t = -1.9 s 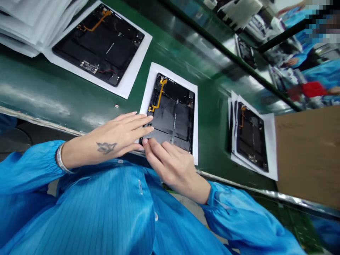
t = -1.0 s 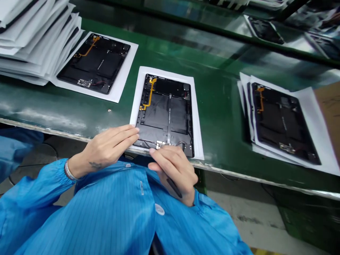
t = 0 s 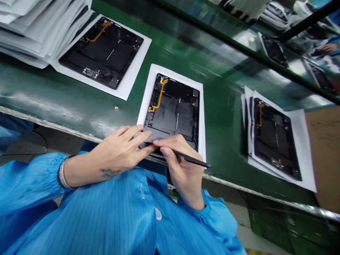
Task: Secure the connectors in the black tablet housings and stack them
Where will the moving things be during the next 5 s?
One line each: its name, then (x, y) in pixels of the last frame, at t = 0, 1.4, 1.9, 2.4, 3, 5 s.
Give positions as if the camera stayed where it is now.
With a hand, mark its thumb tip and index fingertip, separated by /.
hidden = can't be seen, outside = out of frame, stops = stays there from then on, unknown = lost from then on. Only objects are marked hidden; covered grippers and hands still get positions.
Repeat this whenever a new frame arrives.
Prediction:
black tablet housing on white sheet: (172, 116) (174, 118) (190, 122) (185, 120) (177, 121) (223, 53)
black pointed stick tool: (180, 154) (196, 172) (204, 173) (193, 167) (191, 177) (241, 209)
left hand: (146, 150)/(153, 144) (147, 150)/(157, 145) (144, 142)/(155, 141) (144, 146)/(155, 144) (142, 148)/(156, 146) (128, 86)/(149, 66)
right hand: (160, 144)/(153, 147) (177, 160)/(168, 156) (179, 159)/(172, 157) (172, 157)/(167, 156) (173, 162)/(164, 160) (236, 188)/(218, 181)

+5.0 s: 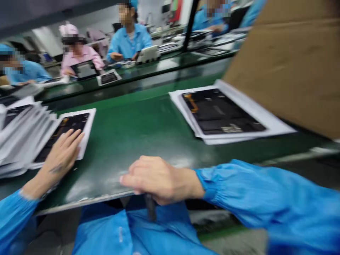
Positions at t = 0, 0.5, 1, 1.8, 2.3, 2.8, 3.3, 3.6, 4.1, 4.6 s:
black tablet housing on white sheet: (220, 111) (220, 111) (213, 111) (217, 107) (192, 108) (117, 155) (118, 153) stops
black pointed stick tool: (150, 202) hidden hidden (232, 128) outside (146, 196) (104, 209) (104, 208) (115, 183) (102, 197)
right hand: (135, 185)/(125, 186) (227, 134)/(217, 136) (228, 132)/(218, 138) (227, 128)/(223, 130) (323, 124)/(276, 125) (131, 195)/(120, 178) (99, 200)/(88, 190) (102, 196)/(89, 186) (114, 177)/(104, 177) (100, 179)/(99, 184)

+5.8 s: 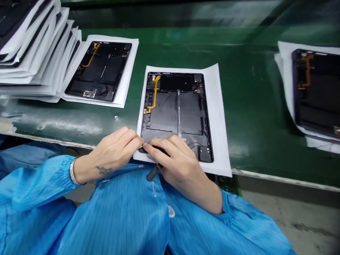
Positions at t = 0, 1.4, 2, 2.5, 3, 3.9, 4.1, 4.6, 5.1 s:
black tablet housing on white sheet: (175, 115) (163, 115) (155, 115) (155, 110) (156, 112) (158, 121) (159, 119) (157, 116) (159, 114)
black pointed stick tool: (156, 170) hidden hidden hidden hidden (204, 184) (174, 193) (184, 191) (179, 151)
left hand: (139, 146)/(141, 145) (144, 153)/(151, 127) (144, 152)/(152, 130) (146, 152)/(152, 130) (145, 151)/(151, 130) (130, 150)/(142, 144) (133, 151)/(144, 145) (133, 151)/(144, 145) (144, 152)/(154, 144)
right hand: (154, 151)/(144, 146) (164, 146)/(148, 133) (156, 150)/(143, 146) (145, 154)/(148, 152) (145, 154)/(149, 153) (184, 180)/(160, 153) (155, 174)/(148, 161) (171, 163)/(161, 157) (160, 145)/(151, 146)

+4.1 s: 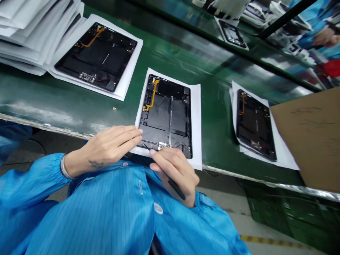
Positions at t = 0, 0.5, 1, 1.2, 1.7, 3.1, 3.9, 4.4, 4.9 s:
black tablet housing on white sheet: (166, 115) (165, 113) (165, 112) (163, 110) (164, 110) (180, 115) (192, 124) (201, 107) (100, 42)
black pointed stick tool: (170, 181) (175, 180) (178, 146) (174, 147) (177, 152) (183, 128) (204, 138) (209, 161) (201, 158)
left hand: (130, 144)/(142, 139) (131, 143)/(142, 139) (141, 146)/(150, 139) (142, 146)/(149, 139) (130, 146)/(139, 146) (117, 133)/(131, 134) (164, 105)/(145, 81) (173, 77)/(151, 81) outside
right hand: (151, 166)/(148, 154) (162, 157)/(158, 150) (160, 140)/(152, 140) (155, 141)/(148, 142) (160, 145)/(154, 145) (164, 129)/(157, 133) (196, 136)/(188, 138) (199, 155)/(187, 154) (195, 154)/(181, 154)

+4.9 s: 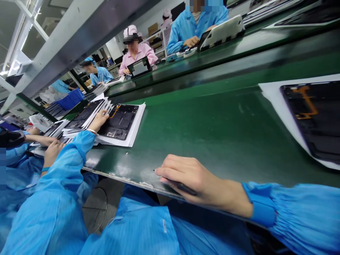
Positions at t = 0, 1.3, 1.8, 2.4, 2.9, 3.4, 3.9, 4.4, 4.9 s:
black tablet housing on white sheet: (316, 119) outside outside outside (332, 118) (213, 138) (150, 150) (150, 150) (155, 149)
black pointed stick tool: (178, 185) (335, 173) outside (337, 159) outside (332, 236) (154, 205) (168, 184) (178, 186)
right hand: (162, 179)/(159, 181) outside outside outside outside (312, 217)/(256, 195) (150, 188)/(144, 180) (165, 175)/(159, 173) (172, 176)/(162, 169)

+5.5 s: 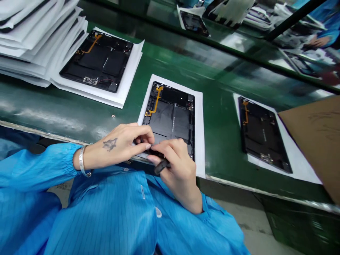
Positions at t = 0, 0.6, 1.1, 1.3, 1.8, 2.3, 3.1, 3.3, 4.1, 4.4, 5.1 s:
black pointed stick tool: (161, 165) (172, 170) (206, 215) (178, 199) (175, 192) (192, 193) (154, 154) (152, 156) (150, 168) (147, 168) (149, 170)
left hand: (149, 143)/(151, 145) (136, 150)/(139, 153) (141, 148)/(143, 149) (141, 146)/(143, 145) (145, 151)/(142, 151) (147, 143)/(148, 145) (142, 137)/(145, 138) (143, 136)/(144, 138) (134, 141)/(137, 142) (128, 139)/(138, 134) (128, 150)/(138, 141)
right hand: (151, 151)/(150, 150) (155, 151)/(154, 154) (184, 204)/(163, 166) (156, 187)/(154, 171) (153, 174)/(150, 161) (175, 167)/(162, 153) (149, 140)/(144, 146) (150, 140)/(144, 146) (152, 149)/(139, 144) (145, 149)/(139, 143) (145, 151)/(141, 143)

